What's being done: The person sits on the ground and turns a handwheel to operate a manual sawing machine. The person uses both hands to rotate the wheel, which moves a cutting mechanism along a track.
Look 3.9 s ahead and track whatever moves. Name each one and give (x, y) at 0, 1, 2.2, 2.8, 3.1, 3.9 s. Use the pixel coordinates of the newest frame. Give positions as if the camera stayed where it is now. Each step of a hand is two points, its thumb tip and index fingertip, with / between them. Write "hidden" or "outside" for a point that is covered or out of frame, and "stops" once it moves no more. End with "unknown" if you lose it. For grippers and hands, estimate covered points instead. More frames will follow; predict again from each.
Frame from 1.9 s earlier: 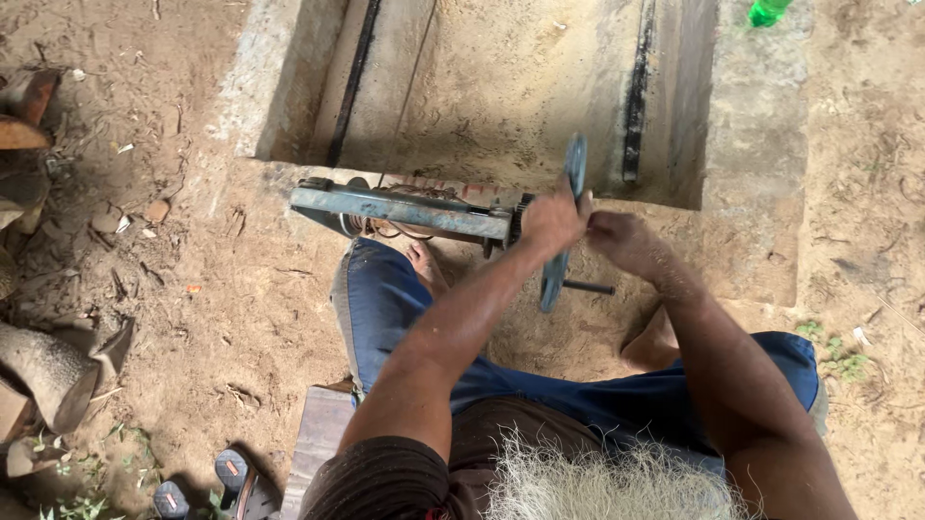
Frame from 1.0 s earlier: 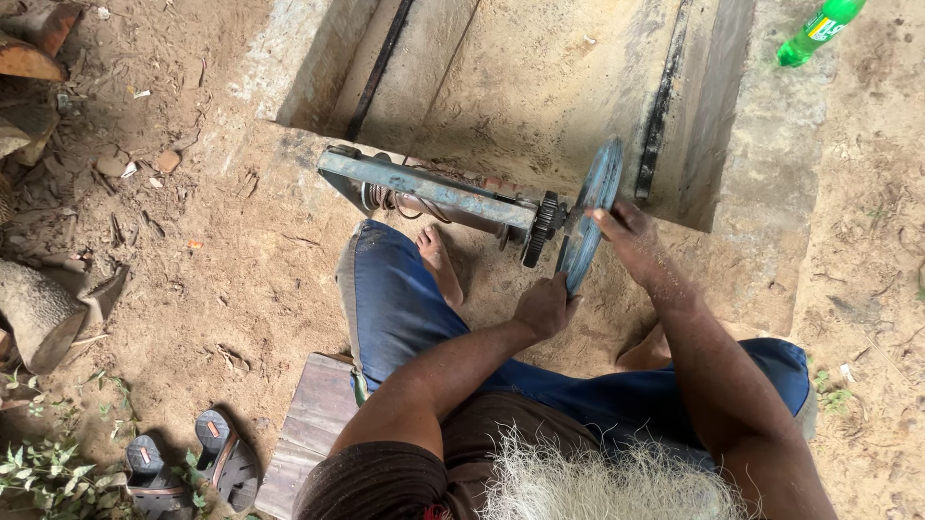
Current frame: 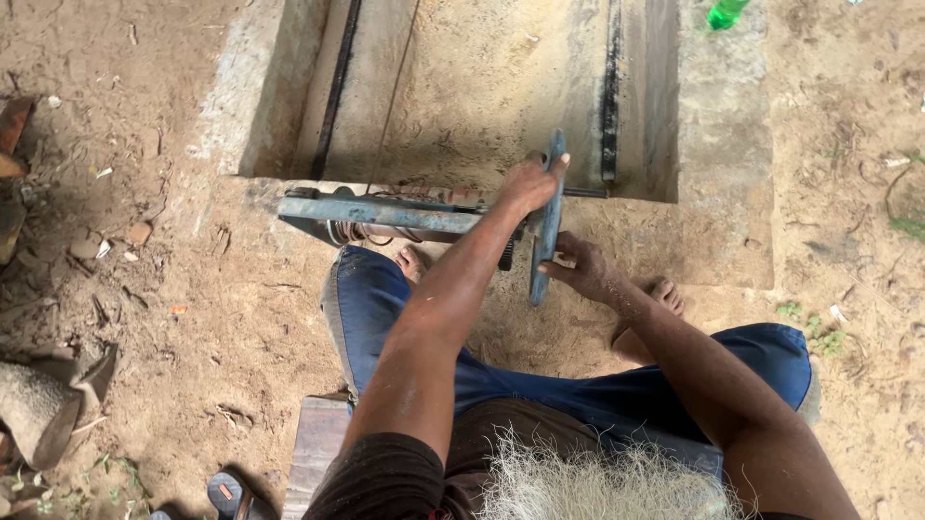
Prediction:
blue metal handwheel: (549, 218) (549, 212) (549, 215) (554, 205) (564, 201) (574, 197)
left hand: (561, 158)/(546, 172) (553, 270)/(543, 264) (565, 166)/(541, 166) (570, 232)/(544, 204) (580, 262)/(557, 229) (576, 217)/(566, 200)
right hand: (540, 268)/(544, 250) (563, 221)/(561, 207) (541, 290)/(533, 262) (594, 216)/(592, 216) (595, 240)/(606, 239) (588, 296)/(587, 299)

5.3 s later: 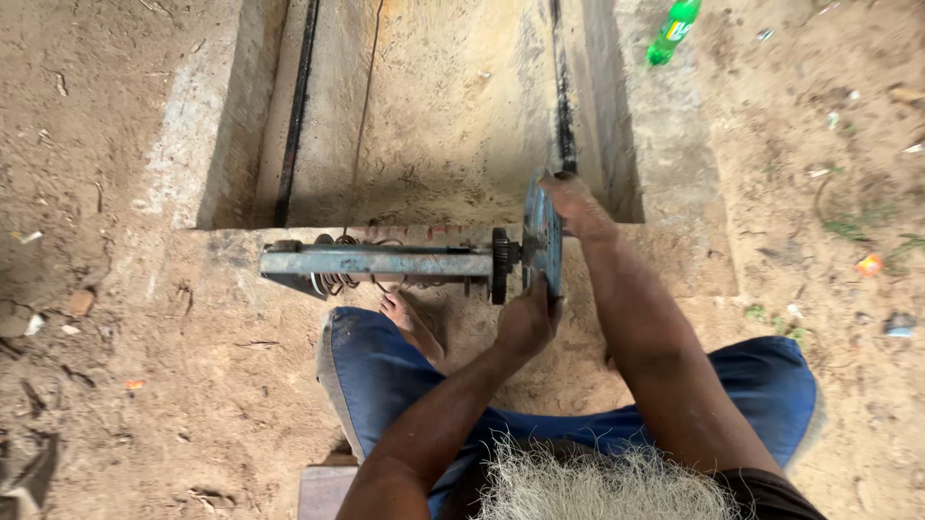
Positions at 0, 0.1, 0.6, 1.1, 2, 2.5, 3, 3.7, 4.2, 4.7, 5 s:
blue metal handwheel: (542, 241) (546, 239) (549, 226) (546, 220) (563, 231) (564, 215) (560, 221) (560, 222) (562, 211) (580, 204) (572, 220)
left hand: (564, 298)/(542, 268) (564, 304)/(545, 281) (436, 447)/(403, 428) (465, 510)/(451, 510) (553, 240)/(545, 232) (565, 187)/(541, 174) (582, 170)/(550, 168) (577, 235)/(549, 219) (577, 258)/(557, 243) (552, 208)/(550, 213) (579, 171)/(552, 173)
right hand: (537, 183)/(546, 184) (541, 208)/(548, 190) (548, 186)/(561, 181) (547, 189)/(561, 182) (561, 232)/(563, 228) (547, 258)/(551, 257) (537, 279)/(549, 277) (584, 254)/(578, 249) (557, 182)/(579, 167) (569, 214)/(598, 183) (568, 249)/(597, 216)

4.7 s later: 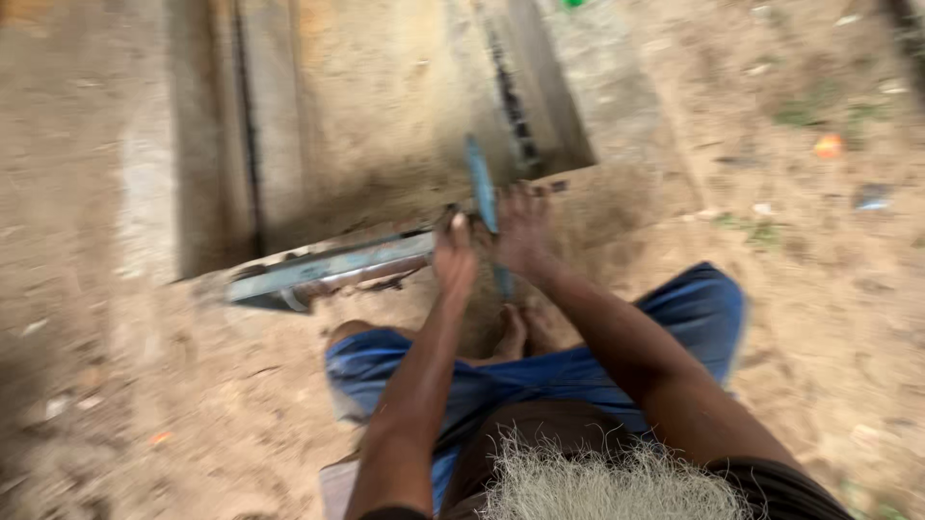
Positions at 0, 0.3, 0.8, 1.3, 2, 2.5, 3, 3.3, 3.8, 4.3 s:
blue metal handwheel: (487, 211) (492, 224) (490, 196) (472, 222) (476, 232) (477, 220) (499, 206) (494, 211) (490, 216) (488, 205)
left hand: (463, 220)/(468, 223) (488, 173)/(469, 178) (506, 200)/(479, 189) (514, 289)/(503, 280) (471, 189)/(454, 193) (490, 223)/(463, 208) (525, 250)/(492, 226) (525, 270)/(492, 243) (466, 202)/(446, 195) (497, 164)/(472, 164)
right hand: (478, 223)/(502, 185) (489, 257)/(512, 216) (508, 280)/(519, 235) (456, 212)/(466, 209) (476, 304)/(487, 264) (502, 276)/(501, 270) (475, 184)/(488, 177) (482, 201)/(495, 194) (486, 242)/(496, 231) (490, 268)/(501, 246)

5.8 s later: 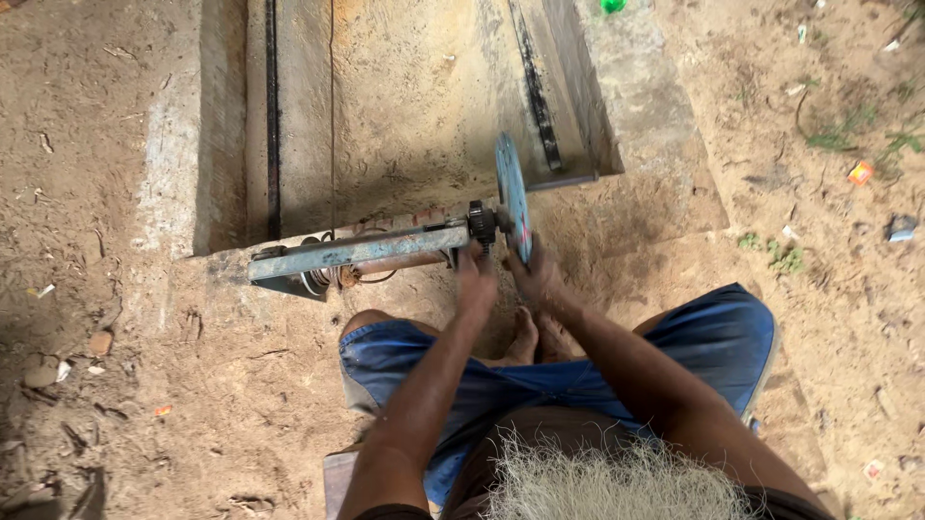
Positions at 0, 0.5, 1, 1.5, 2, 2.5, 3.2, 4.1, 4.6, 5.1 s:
left hand: (488, 256)/(474, 242) (525, 166)/(505, 175) (529, 222)/(504, 208) (540, 266)/(515, 240) (526, 304)/(525, 281) (514, 162)/(495, 158) (535, 235)/(508, 211) (527, 302)/(514, 291) (503, 174)/(492, 169) (523, 182)/(504, 190)
right hand: (509, 253)/(518, 240) (507, 280)/(509, 272) (529, 304)/(539, 301) (496, 191)/(512, 184) (503, 234)/(516, 225) (510, 274)/(514, 274) (549, 274)/(544, 261) (501, 222)/(517, 208) (500, 266)/(512, 247) (508, 293)/(511, 272)

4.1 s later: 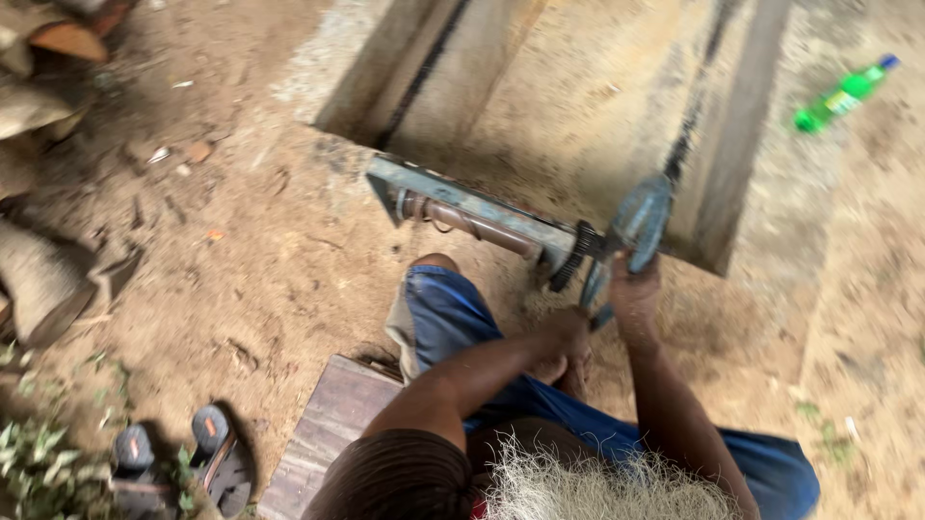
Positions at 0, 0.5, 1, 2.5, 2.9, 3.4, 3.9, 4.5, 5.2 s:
left hand: (588, 336)/(579, 321) (641, 214)/(632, 205) (658, 231)/(631, 229) (664, 220)/(632, 201) (636, 279)/(618, 255) (575, 333)/(565, 331) (657, 196)/(640, 192) (636, 276)/(620, 256) (582, 274)/(581, 283)
right hand: (620, 253)/(639, 250) (594, 291)/(611, 281) (578, 318)/(589, 302) (568, 308)/(573, 309) (609, 334)/(608, 334) (624, 225)/(621, 231) (577, 314)/(589, 296) (668, 209)/(655, 223) (603, 282)/(607, 279)

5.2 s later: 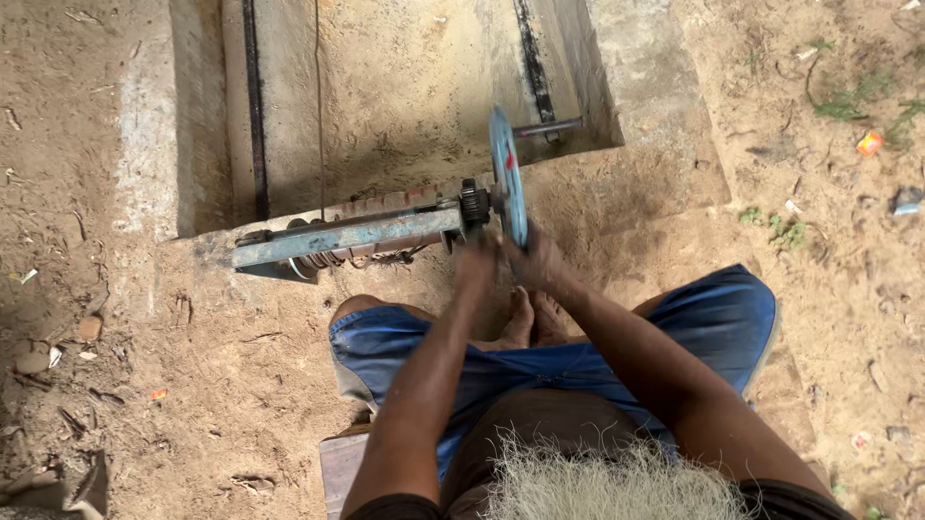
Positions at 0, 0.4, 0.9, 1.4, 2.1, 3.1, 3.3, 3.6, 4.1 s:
blue metal handwheel: (509, 185) (505, 200) (504, 185) (507, 183) (494, 169) (499, 180) (501, 183) (502, 180) (496, 172)
left hand: (489, 235)/(494, 242) (526, 173)/(504, 187) (535, 243)/(502, 225) (511, 273)/(508, 239) (519, 161)/(506, 164) (513, 263)/(508, 254) (485, 177)/(480, 178) (523, 118)/(493, 122) (524, 185)/(490, 160)
right hand: (506, 237)/(512, 227) (510, 285)/(516, 254) (540, 225)/(552, 228) (494, 206)/(513, 198) (527, 256)/(533, 258) (497, 207)/(503, 183) (496, 215)/(501, 185) (499, 233)/(506, 203) (541, 215)/(537, 197)

